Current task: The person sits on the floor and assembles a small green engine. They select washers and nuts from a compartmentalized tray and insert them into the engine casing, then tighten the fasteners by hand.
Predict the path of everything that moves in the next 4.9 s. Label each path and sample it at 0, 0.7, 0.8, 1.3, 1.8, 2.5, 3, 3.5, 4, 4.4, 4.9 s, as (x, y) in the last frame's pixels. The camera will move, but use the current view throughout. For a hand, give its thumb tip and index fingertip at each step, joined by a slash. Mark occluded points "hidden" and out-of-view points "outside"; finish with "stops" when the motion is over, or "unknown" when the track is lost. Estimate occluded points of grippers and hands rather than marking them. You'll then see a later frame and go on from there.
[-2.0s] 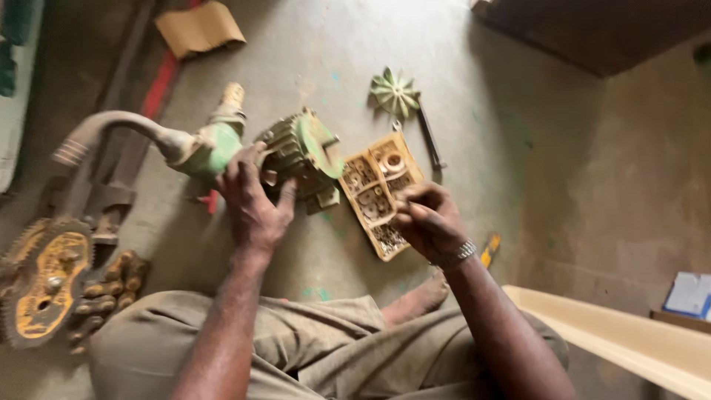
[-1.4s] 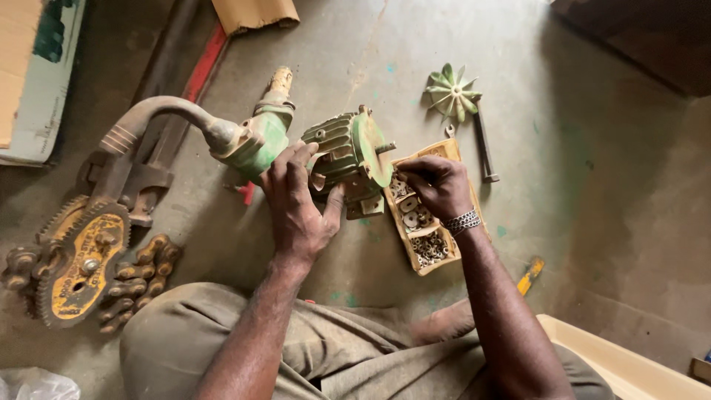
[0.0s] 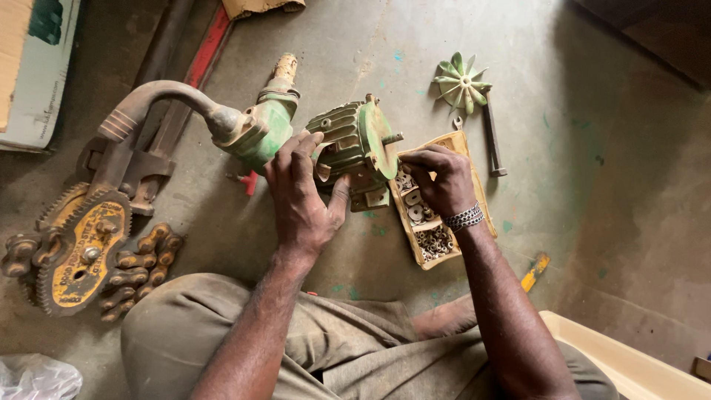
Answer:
right hand: (405, 164)/(401, 156) (404, 167)/(401, 157) (405, 166)/(403, 157) (401, 155)/(414, 169) (420, 147)/(414, 185) (406, 167)/(405, 164) (408, 165)/(410, 161) (406, 169)/(407, 165) (406, 168)/(404, 160) stops

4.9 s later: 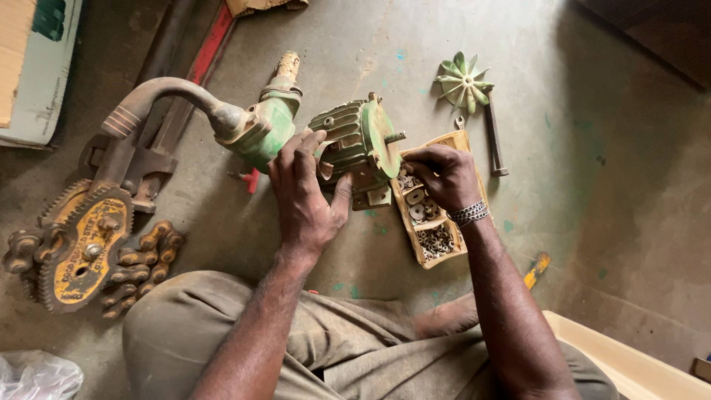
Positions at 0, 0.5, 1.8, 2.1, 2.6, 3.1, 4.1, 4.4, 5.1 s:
right hand: (407, 164)/(408, 157) (407, 164)/(408, 157) (403, 152)/(410, 170) (417, 160)/(413, 152) (449, 236)/(447, 231) (451, 274)/(425, 258) (455, 275)/(434, 256) (472, 268)/(437, 246) (472, 266)/(438, 244)

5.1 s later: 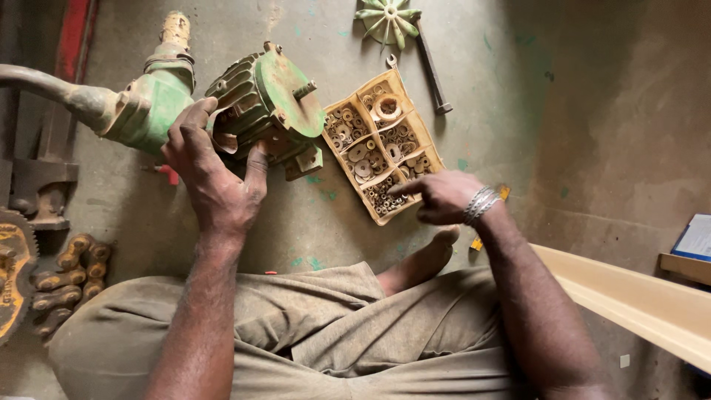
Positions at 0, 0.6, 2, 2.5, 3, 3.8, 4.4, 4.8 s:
green finned engine casing: (264, 104) (263, 103) (267, 100) (263, 105) (254, 116) (245, 111) stops
small metal nut: hidden hidden hidden hidden (364, 163) (328, 122) stops
left hand: (264, 145)/(212, 107) (262, 146)/(208, 105) (264, 143)/(206, 104) (260, 148)/(203, 108) (254, 159)/(196, 112) stops
right hand: (428, 211)/(392, 197) (410, 226)/(374, 213) (398, 193)/(407, 194) (392, 189)/(397, 196) (368, 162)/(367, 156) (333, 126)/(331, 117) stops

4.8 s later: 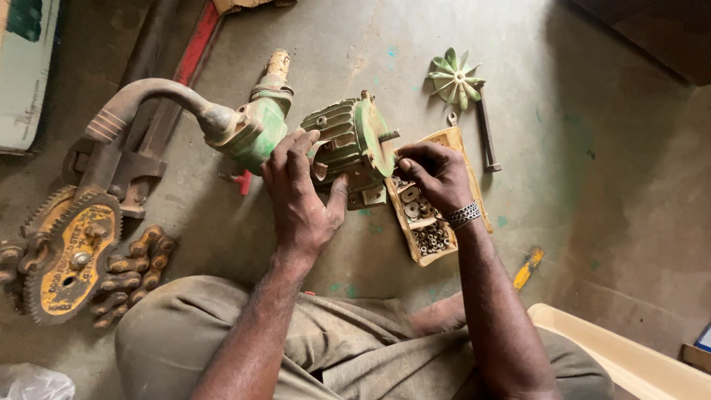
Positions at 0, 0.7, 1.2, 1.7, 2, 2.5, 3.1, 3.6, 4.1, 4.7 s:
right hand: (403, 162)/(401, 157) (439, 230)/(435, 222) (447, 248)/(415, 237) (450, 249)/(431, 242) (447, 251)/(423, 236) (450, 249)/(427, 234) (456, 239)/(431, 233) (457, 251)/(449, 245) (460, 242)/(460, 247) (453, 240)/(455, 247)

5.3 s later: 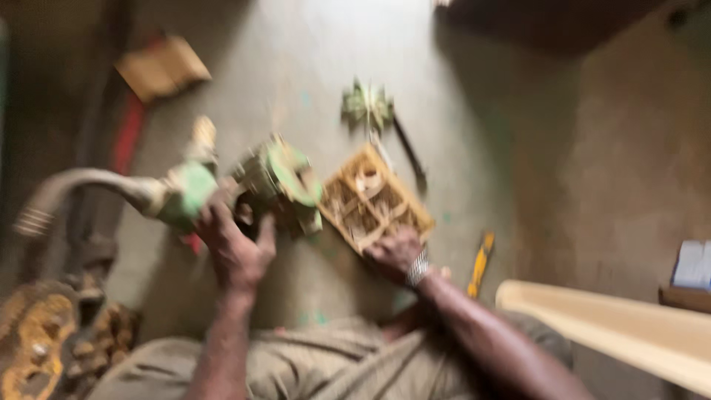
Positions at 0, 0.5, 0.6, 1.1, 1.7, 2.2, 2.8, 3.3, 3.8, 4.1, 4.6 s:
green finned engine casing: (276, 186) (281, 185) (280, 184) (276, 185) (276, 177) (276, 178) (268, 178) (270, 173) stops
small metal nut: hidden hidden hidden hidden hidden hidden (363, 192) (331, 170) (327, 174) stops
left hand: (269, 216)/(223, 186) (277, 213)/(236, 176) (277, 214)/(237, 179) (275, 212)/(235, 178) (276, 207)/(235, 173) stops
right hand: (376, 251)/(372, 251) (367, 248)/(374, 246) (369, 248)/(376, 249) (376, 241)/(374, 240) (380, 233)/(371, 236) (378, 238)/(374, 236) (367, 193)/(371, 191) (336, 173)/(334, 168) stops

